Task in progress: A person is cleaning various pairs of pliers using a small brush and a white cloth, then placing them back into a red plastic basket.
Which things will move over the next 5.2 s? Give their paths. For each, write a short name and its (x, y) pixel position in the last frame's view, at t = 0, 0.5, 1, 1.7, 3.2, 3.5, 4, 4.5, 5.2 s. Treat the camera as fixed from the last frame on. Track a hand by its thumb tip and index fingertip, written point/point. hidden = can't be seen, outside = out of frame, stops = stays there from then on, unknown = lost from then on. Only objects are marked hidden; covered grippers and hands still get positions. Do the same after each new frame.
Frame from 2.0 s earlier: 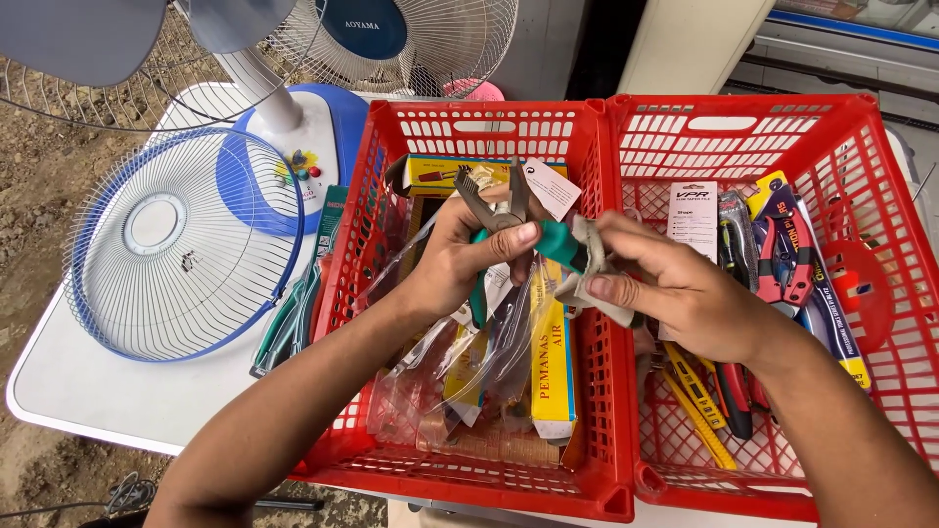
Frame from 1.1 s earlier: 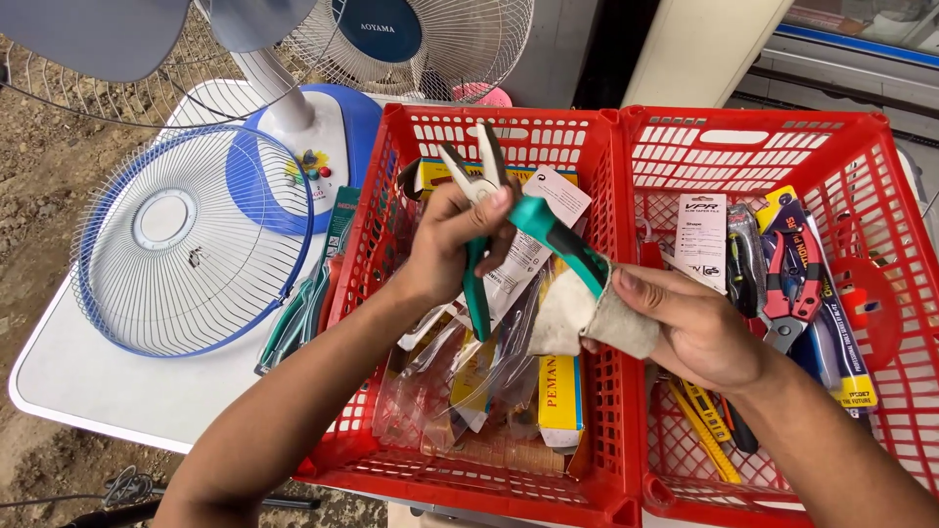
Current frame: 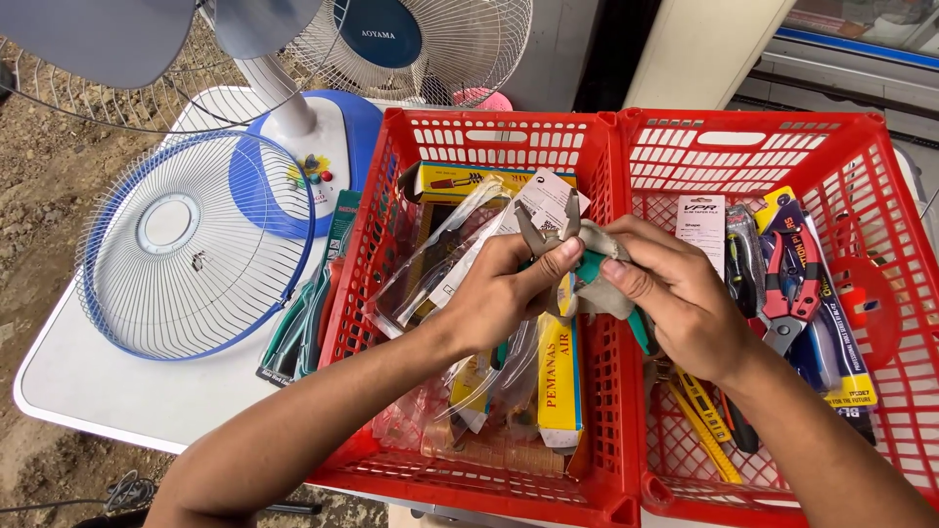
green-handled pliers: (559, 264) (556, 268) (560, 263) (571, 264) (556, 197) (541, 176) (523, 178) (553, 203) (617, 175)
white cloth: (602, 276) (580, 271) (603, 266) (609, 269) (695, 228) (651, 239) (600, 254) (597, 257) (616, 262)
left hand: (582, 243)/(558, 303) (572, 233)/(543, 291) (572, 232)/(543, 291) (571, 243)/(586, 287) (550, 215)/(572, 226) (541, 194)/(559, 203) (530, 187)/(571, 176) (561, 218)/(573, 220) (548, 204)/(531, 196)
right hand: (606, 259)/(575, 266) (581, 282)/(581, 266) (595, 293)/(600, 266) (601, 284)/(605, 266) (712, 176)/(693, 169) (687, 222)/(669, 184) (578, 274)/(600, 243) (570, 265)/(600, 231) (650, 229)/(681, 190)

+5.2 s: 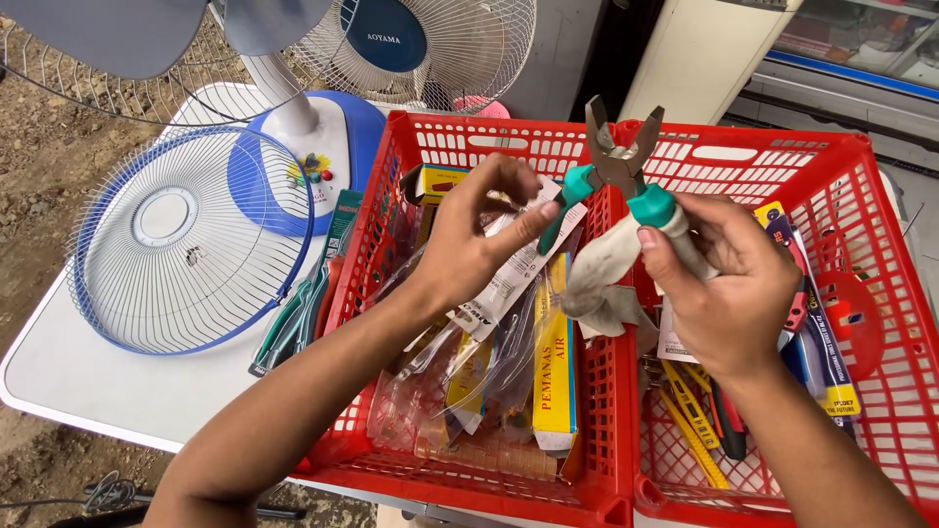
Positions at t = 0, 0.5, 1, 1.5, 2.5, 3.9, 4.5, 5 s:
green-handled pliers: (616, 182) (534, 215) (540, 216) (498, 186) (513, 200) (530, 224) (553, 238) (501, 198)
white cloth: (613, 267) (584, 297) (612, 280) (607, 281) (628, 275) (592, 262) (588, 276) (601, 275)
left hand: (550, 207)/(533, 200) (544, 194)/(546, 208) (547, 202)/(546, 214) (496, 166)/(505, 180) (512, 179)/(507, 202) (530, 203)/(524, 220) (556, 220)/(557, 228) (495, 175)/(498, 189)
right hand: (647, 236)/(677, 199) (599, 251)/(593, 224) (598, 249)/(603, 214) (609, 246)/(623, 204) (658, 235)/(620, 231) (582, 286)/(587, 234) (585, 262)/(599, 231) (613, 253)/(623, 222)

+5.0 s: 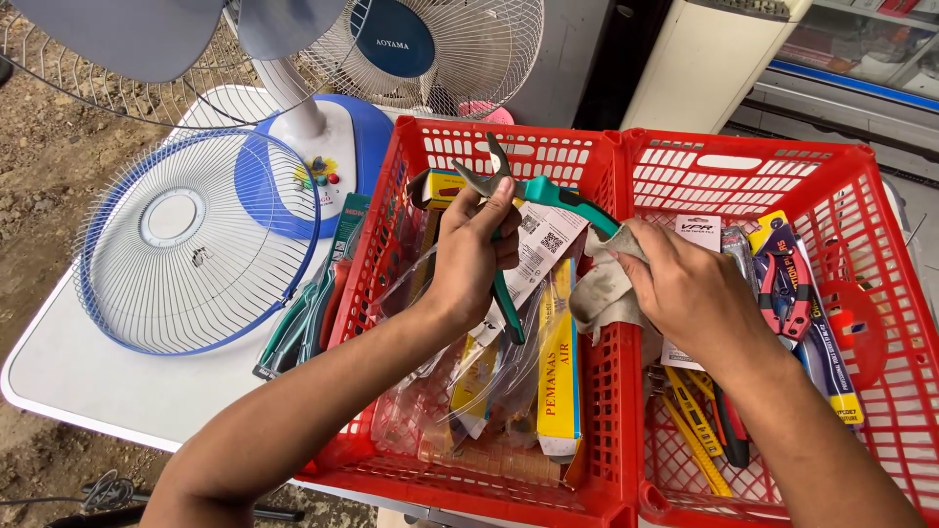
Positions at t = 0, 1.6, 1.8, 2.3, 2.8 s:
green-handled pliers: (509, 204) (510, 203) (509, 202) (544, 203) (536, 213)
white cloth: (607, 282) hidden (788, 349) (777, 328) (777, 328)
left hand: (503, 182)/(506, 195) (510, 184)/(495, 214) (511, 182)/(490, 216) (525, 188)/(539, 188) (532, 182)/(566, 180)

